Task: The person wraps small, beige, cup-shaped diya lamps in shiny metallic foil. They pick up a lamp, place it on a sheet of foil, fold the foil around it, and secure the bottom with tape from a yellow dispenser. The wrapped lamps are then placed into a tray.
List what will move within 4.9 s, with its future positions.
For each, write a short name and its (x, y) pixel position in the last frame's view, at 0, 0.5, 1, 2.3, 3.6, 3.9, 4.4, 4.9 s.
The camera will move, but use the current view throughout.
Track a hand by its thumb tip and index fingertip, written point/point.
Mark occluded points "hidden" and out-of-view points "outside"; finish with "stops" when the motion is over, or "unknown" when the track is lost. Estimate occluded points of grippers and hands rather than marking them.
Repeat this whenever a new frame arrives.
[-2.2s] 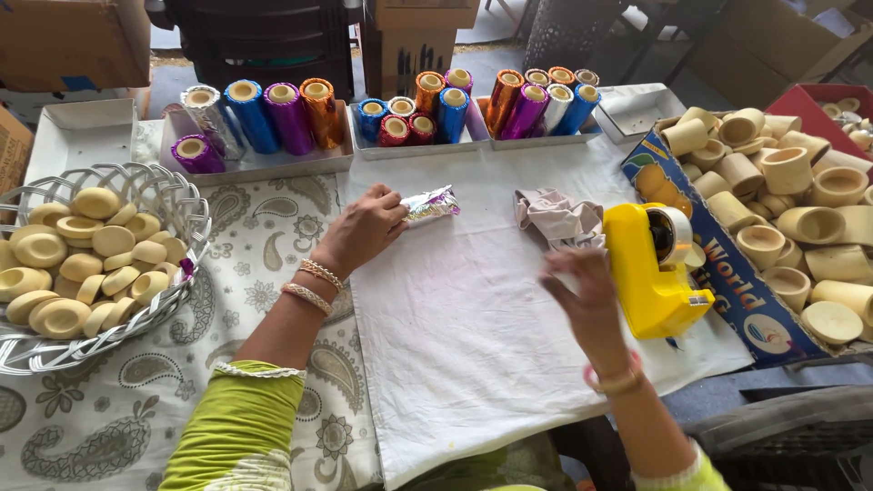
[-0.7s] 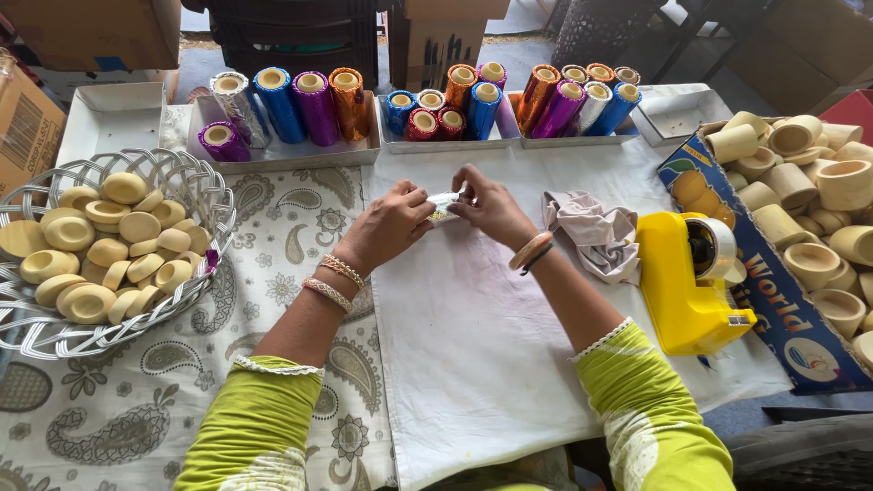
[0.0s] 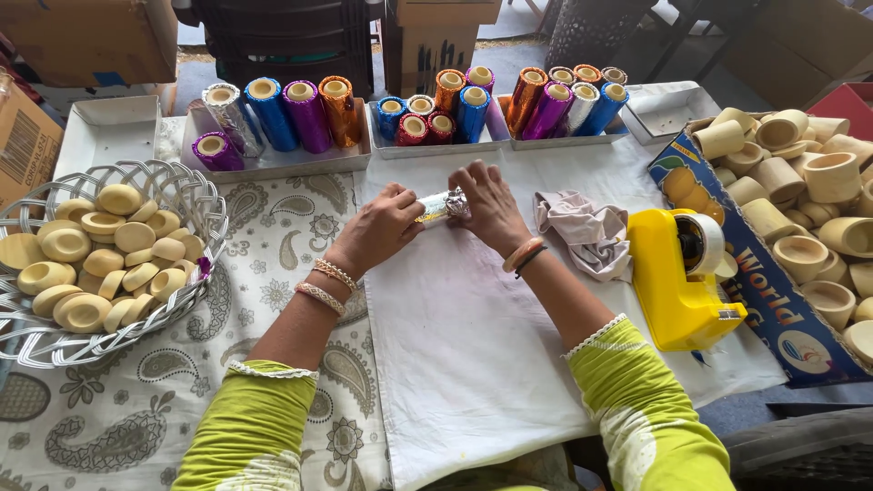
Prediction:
silver foil-wrapped diya lamps: (436, 207) (438, 199) (435, 187) (425, 211) stops
left hand: (422, 228)/(420, 212) (423, 225)/(408, 191) (443, 217)/(419, 177) (431, 208)/(419, 175) (420, 196)/(417, 178) (432, 216)/(418, 176) (426, 210)/(418, 178) (423, 208)/(421, 179)
right hand: (448, 227)/(453, 185) (445, 220)/(453, 179) (436, 197)/(451, 141) (434, 202)/(439, 181) (430, 210)/(438, 193) (431, 209)/(429, 191) (429, 206)/(438, 189) (431, 208)/(436, 204)

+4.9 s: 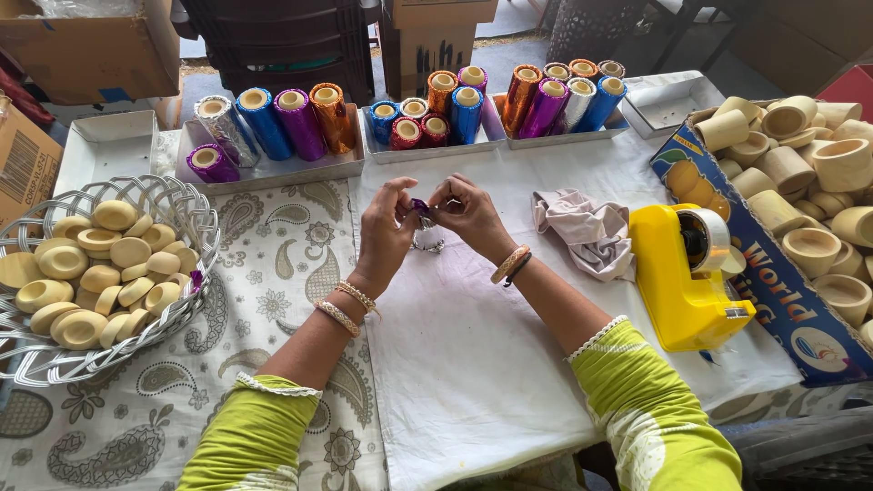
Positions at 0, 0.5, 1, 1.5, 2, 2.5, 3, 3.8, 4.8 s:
left hand: (419, 212)/(415, 183) (417, 211)/(415, 195) (415, 213)/(419, 193) (428, 218)/(422, 190) (421, 218)/(422, 213) (416, 219)/(422, 202) (413, 216)/(418, 200) (424, 212)/(418, 191) (411, 208)/(416, 202)

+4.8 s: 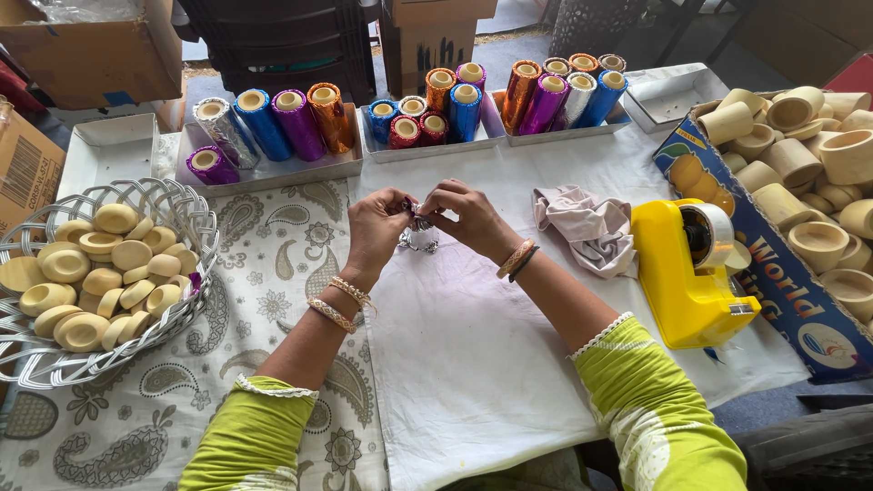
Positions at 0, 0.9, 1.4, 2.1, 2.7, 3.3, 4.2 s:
left hand: (412, 209)/(417, 202) (425, 212)/(418, 189) (422, 219)/(418, 205) (421, 216)/(416, 214) (421, 242)/(426, 208) (422, 237)/(427, 213) (416, 218)/(410, 204)

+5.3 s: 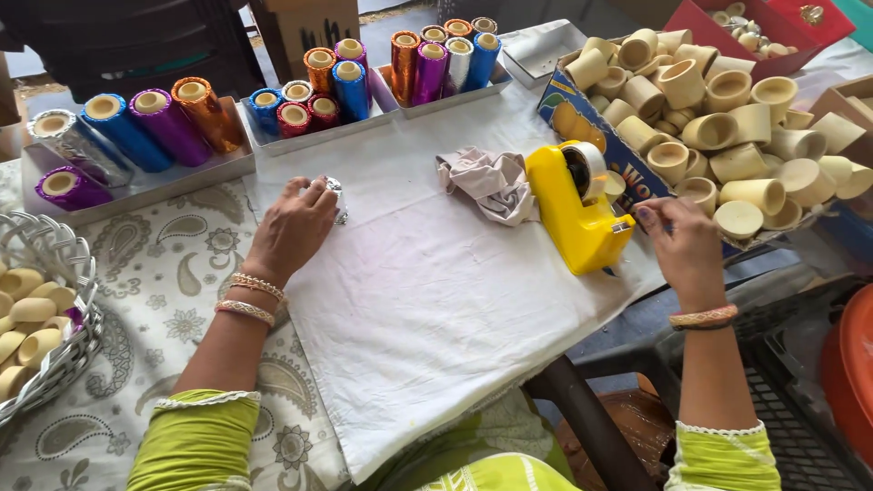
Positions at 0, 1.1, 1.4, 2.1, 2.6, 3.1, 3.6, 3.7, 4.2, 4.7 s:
silver foil-wrapped diya lamps: (331, 199) (324, 194) (324, 192) (323, 196) (322, 195) (328, 198) (324, 200) (325, 199) (329, 194) (310, 191)
left hand: (334, 211)/(331, 197) (328, 205)/(320, 196) (330, 202)/(319, 190) (329, 207)/(319, 192) (329, 208)/(319, 196) (327, 211)/(320, 196) (329, 212)/(315, 195) (328, 212)/(314, 180) (326, 209)/(310, 177) (319, 199)/(295, 156)
right hand: (641, 208)/(645, 203) (631, 215)/(632, 211) (636, 228)/(646, 222) (626, 242)/(629, 239) (437, 211)/(438, 208) (322, 182)/(328, 179) (319, 189)/(336, 171) (321, 185)/(335, 172) (324, 178)/(331, 171) (333, 159)/(329, 174)

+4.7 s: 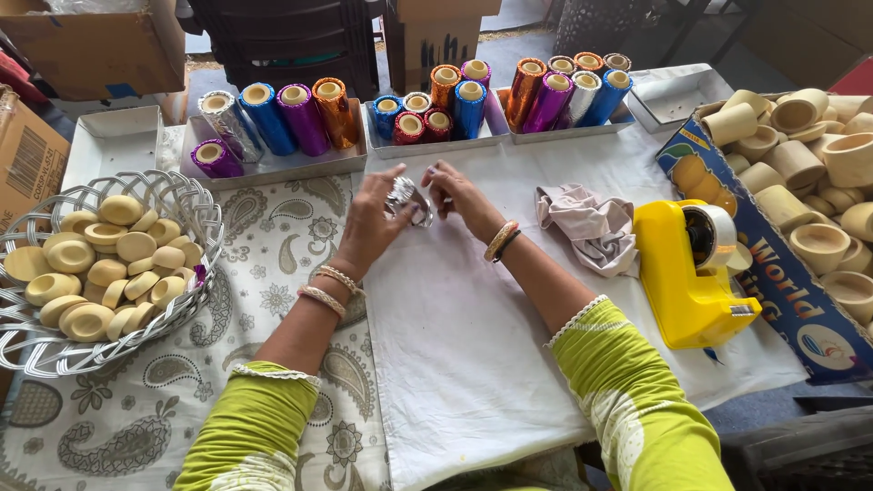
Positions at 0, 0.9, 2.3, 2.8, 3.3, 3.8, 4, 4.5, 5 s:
silver foil-wrapped diya lamps: (408, 199) (408, 198) (411, 202) (409, 206) (411, 209) (413, 206) (412, 208) (411, 204) (425, 208)
left hand: (414, 208)/(404, 163) (421, 225)/(414, 183) (409, 203)/(409, 186) (410, 202)/(404, 192) (398, 210)/(406, 194) (402, 220)/(411, 205) (392, 218)/(400, 200) (405, 221)/(404, 197) (416, 223)/(418, 201)
right hand: (435, 172)/(428, 184) (422, 190)/(412, 176) (417, 200)/(425, 187) (425, 216)/(417, 205) (422, 214)/(425, 190) (427, 217)/(418, 200) (427, 219)/(414, 200) (421, 227)/(411, 192) (425, 195)/(427, 187)

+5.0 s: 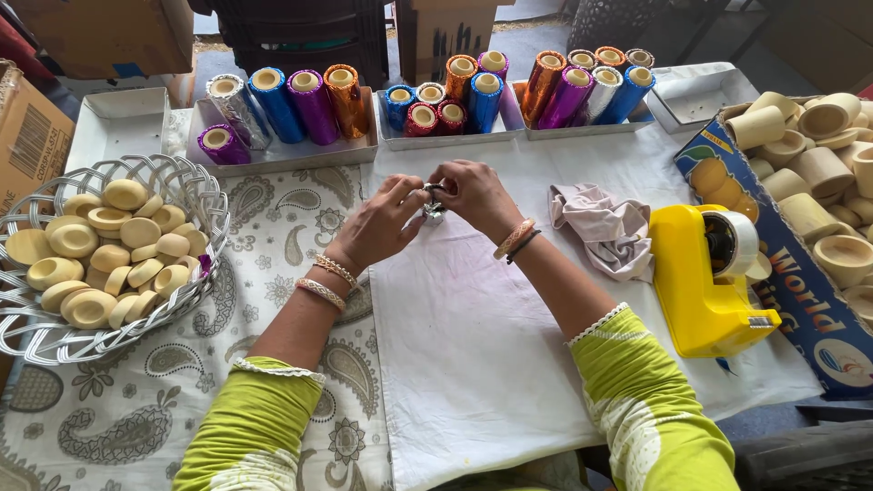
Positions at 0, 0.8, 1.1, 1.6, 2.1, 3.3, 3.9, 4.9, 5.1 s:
left hand: (423, 218)/(426, 196) (428, 219)/(429, 198) (428, 221)/(434, 198) (433, 218)/(429, 199) (432, 217)/(434, 201) (430, 217)/(432, 200) (411, 184)/(413, 170) (444, 217)/(443, 198) (443, 216)/(445, 201)
right hand: (432, 190)/(435, 182) (441, 216)/(435, 195) (438, 218)/(434, 200) (436, 212)/(436, 196) (441, 175)/(440, 168) (448, 214)/(446, 199) (442, 171)/(446, 164) (440, 187)/(447, 177) (442, 185)/(447, 176)

